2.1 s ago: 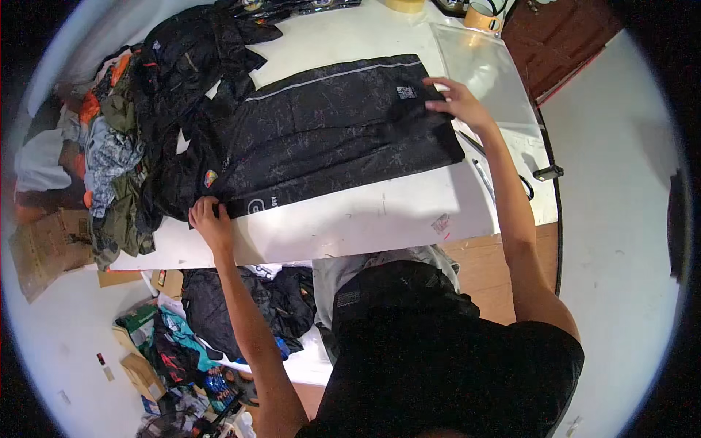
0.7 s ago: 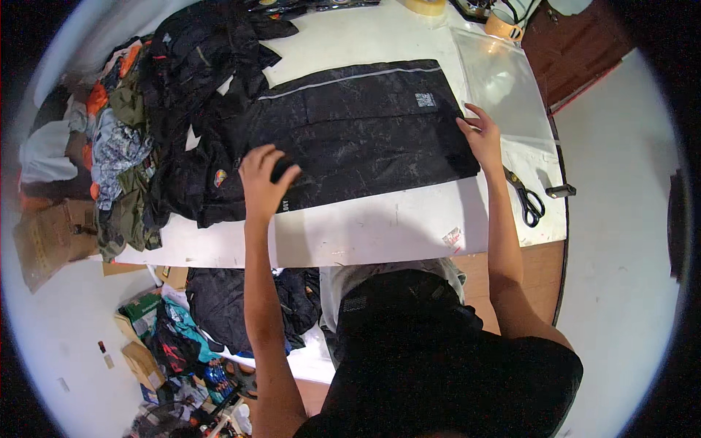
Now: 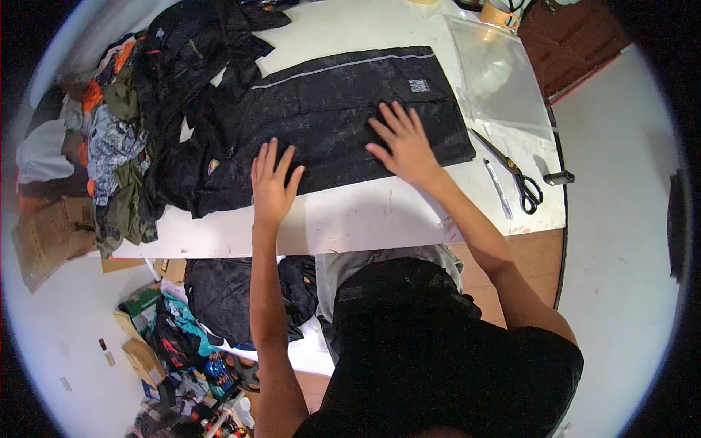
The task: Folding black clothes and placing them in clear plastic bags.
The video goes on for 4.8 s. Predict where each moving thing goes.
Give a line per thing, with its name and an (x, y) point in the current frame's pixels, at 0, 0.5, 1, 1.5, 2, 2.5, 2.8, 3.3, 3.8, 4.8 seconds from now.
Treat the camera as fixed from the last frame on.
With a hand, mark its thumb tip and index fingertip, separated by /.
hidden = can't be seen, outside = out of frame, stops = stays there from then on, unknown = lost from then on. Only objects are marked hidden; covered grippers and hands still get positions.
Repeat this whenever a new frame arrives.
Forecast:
black hooded shirt with grey stripe: (323, 126) (286, 154) (284, 152) (281, 145) (289, 144) (308, 144) (306, 138) (310, 152) (314, 150) (283, 162)
left hand: (301, 168)/(290, 148) (224, 204)/(207, 190) (199, 213)/(195, 206) (226, 156)/(203, 145) (204, 139)/(191, 135) (209, 119)/(198, 121) (186, 121)/(185, 122) (204, 148)/(191, 134) (278, 126)/(277, 120) (211, 140)/(199, 139)
right hand: (372, 146)/(375, 121) (380, 157)/(381, 119) (387, 161)/(378, 134) (351, 134)/(354, 104) (365, 133)/(370, 103) (394, 69)/(387, 61) (417, 71)/(413, 61) (446, 133)/(439, 118) (443, 134)/(439, 126) (281, 105)/(270, 103)

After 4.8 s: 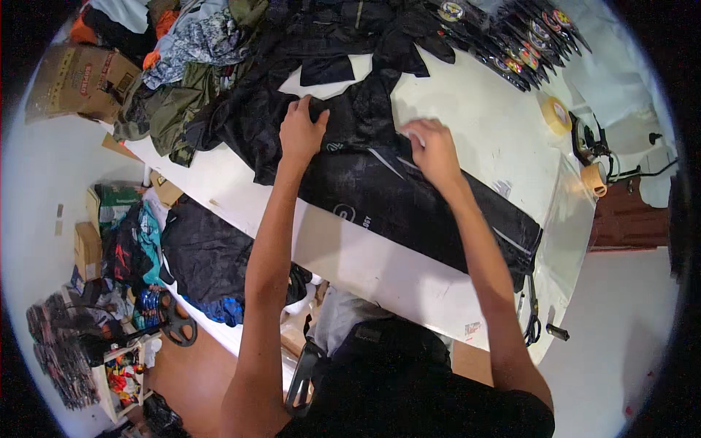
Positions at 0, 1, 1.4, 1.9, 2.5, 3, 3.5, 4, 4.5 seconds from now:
black hooded shirt with grey stripe: (378, 186) (371, 183) (373, 193) (414, 206) (393, 211) (358, 197) (349, 183) (336, 178) (348, 178)
left hand: (322, 112)/(311, 101) (309, 141)/(310, 135) (290, 138)/(286, 130) (371, 189)/(377, 163) (346, 184)/(358, 157) (305, 122)/(310, 104) (314, 116)/(322, 104) (304, 113)/(309, 105) (306, 112)/(320, 108)
right hand: (414, 137)/(406, 128) (367, 252)/(365, 230) (444, 205)/(465, 183) (484, 229)/(507, 214) (470, 244)/(499, 233) (387, 181)/(390, 163) (342, 182)/(348, 157) (341, 188)/(346, 161) (324, 205)/(334, 184)

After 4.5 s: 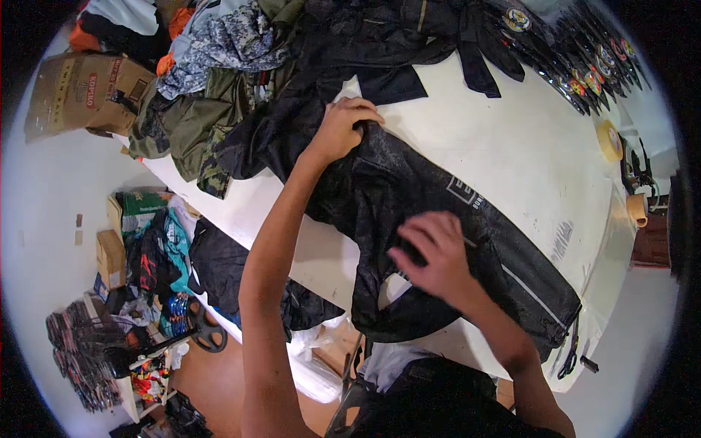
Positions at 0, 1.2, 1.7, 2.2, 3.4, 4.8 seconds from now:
black hooded shirt with grey stripe: (411, 214) (430, 229) (425, 233) (429, 228) (456, 254) (497, 277)
left hand: (361, 132)/(378, 128) (340, 128)/(360, 113) (349, 127)/(376, 121) (350, 124)/(363, 112) (364, 217)/(382, 201) (436, 248)/(443, 243)
right hand: (393, 256)/(405, 230) (466, 253)/(478, 226) (468, 253)/(481, 224) (474, 256)/(495, 224) (606, 261)/(603, 256) (563, 340)/(566, 335)

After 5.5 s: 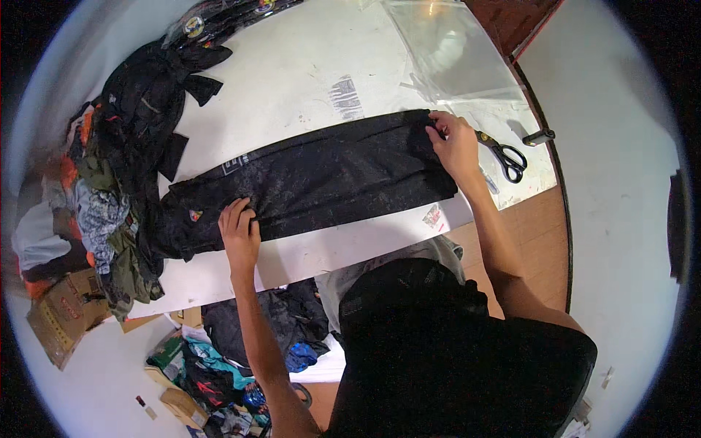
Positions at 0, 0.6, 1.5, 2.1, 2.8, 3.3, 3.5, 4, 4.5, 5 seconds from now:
black hooded shirt with grey stripe: (312, 181) (312, 182) (309, 182) (309, 181) (310, 183) (323, 178) (324, 179) (287, 187) (282, 191) (277, 195)
left hand: (251, 220)/(251, 214) (256, 225)/(253, 218) (251, 223)/(248, 218) (253, 225)/(250, 218) (324, 156)/(320, 144) (326, 158)/(321, 142) (342, 172)/(331, 143) (351, 175)/(333, 144) (226, 188)/(207, 180) (196, 182)/(193, 188)
right hand: (430, 128)/(435, 113) (439, 148)/(451, 138) (423, 136)/(420, 119) (438, 151)/(441, 133) (429, 132)/(426, 122) (446, 134)/(437, 119) (446, 133)/(440, 121) (378, 176)/(373, 149) (382, 179)/(387, 140) (387, 182)/(392, 143)

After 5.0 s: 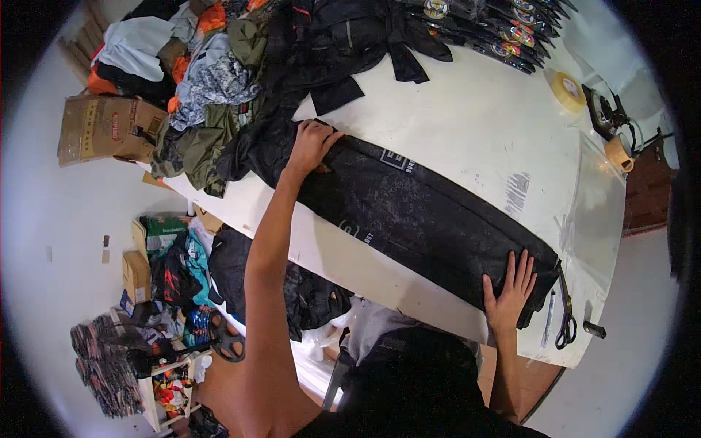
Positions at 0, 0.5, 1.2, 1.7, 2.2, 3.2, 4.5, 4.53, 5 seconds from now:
black hooded shirt with grey stripe: (405, 214) (401, 212) (396, 210) (385, 200) (402, 205) (438, 227) (436, 231) (437, 231) (423, 223)
left hand: (340, 135)/(331, 136) (351, 123)/(341, 125) (287, 143)/(271, 137) (266, 137)/(264, 143) (355, 167)/(346, 154) (345, 225)/(349, 227) (374, 150)/(377, 139) (382, 146)/(385, 136) (389, 156)/(390, 154)
right hand: (488, 277)/(515, 253) (487, 277)/(512, 252) (433, 239)/(457, 210) (397, 231)/(411, 201) (419, 216)/(430, 190) (504, 250)/(507, 235) (421, 182)/(428, 170) (422, 183)/(429, 171) (416, 171)/(420, 162)

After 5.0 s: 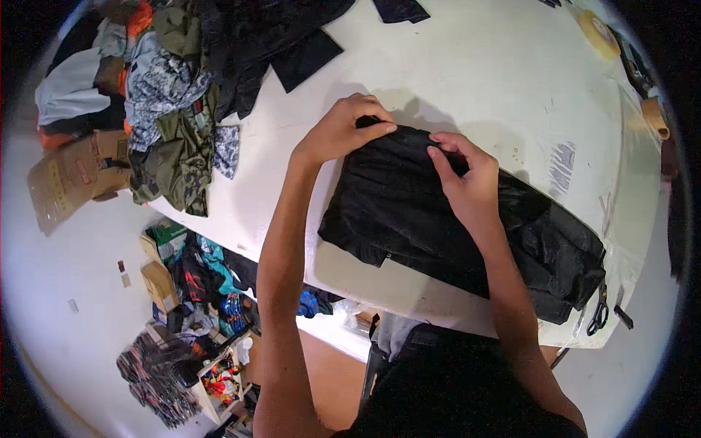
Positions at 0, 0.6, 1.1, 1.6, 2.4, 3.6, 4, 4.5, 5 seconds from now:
black hooded shirt with grey stripe: (449, 219) (471, 224) (474, 227) (468, 227) (477, 229) (491, 238) (492, 232) stops
left hand: (393, 131)/(394, 126) (415, 133)/(410, 135) (370, 134)/(364, 123) (371, 240)/(374, 237) (404, 227)/(397, 227) (361, 233)/(347, 220) (373, 230)/(367, 222) (402, 223)/(405, 216) (419, 238)/(411, 240)
right hand: (434, 152)/(438, 138) (444, 160)/(448, 144) (456, 156)/(464, 150) (445, 189)/(457, 163) (440, 239)/(441, 228) (560, 254)/(572, 242) (409, 245)/(414, 233) (425, 249)/(424, 246) (440, 247)/(433, 244)

